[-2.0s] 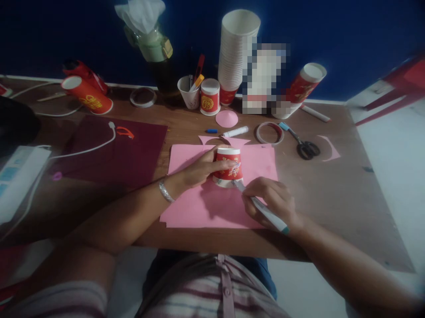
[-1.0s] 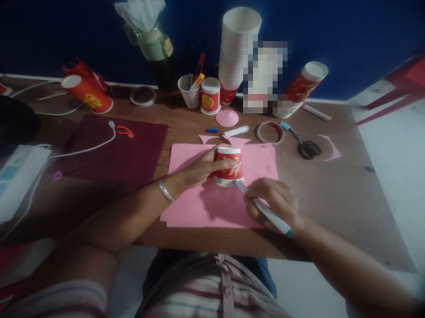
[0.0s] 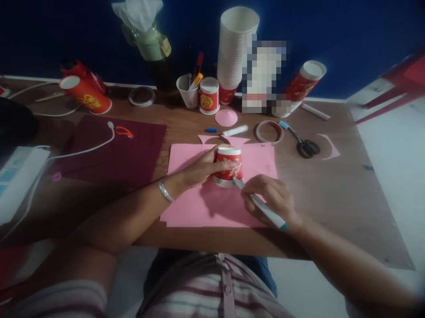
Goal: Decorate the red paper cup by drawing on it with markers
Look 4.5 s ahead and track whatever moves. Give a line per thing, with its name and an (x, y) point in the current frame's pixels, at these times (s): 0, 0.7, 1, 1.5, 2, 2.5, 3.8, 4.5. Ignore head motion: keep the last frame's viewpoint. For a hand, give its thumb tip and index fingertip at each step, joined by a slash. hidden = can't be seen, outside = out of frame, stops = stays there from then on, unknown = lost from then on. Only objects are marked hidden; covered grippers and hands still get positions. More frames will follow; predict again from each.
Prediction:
white marker with teal end: (260, 205) (261, 204) (262, 203) (262, 204) (263, 204) (262, 205) (258, 181) (264, 188)
left hand: (236, 165)/(234, 155) (237, 165)/(234, 156) (237, 165)/(234, 155) (238, 164)/(235, 155) (237, 163)/(235, 156) (237, 163)/(234, 155) (229, 154)/(235, 144) (234, 153)/(232, 153)
right hand: (244, 189)/(243, 196) (245, 188)/(244, 196) (246, 187)/(245, 194) (247, 187)/(246, 196) (247, 187)/(245, 196) (249, 189)/(246, 198) (245, 178)/(242, 177) (249, 183)/(242, 172)

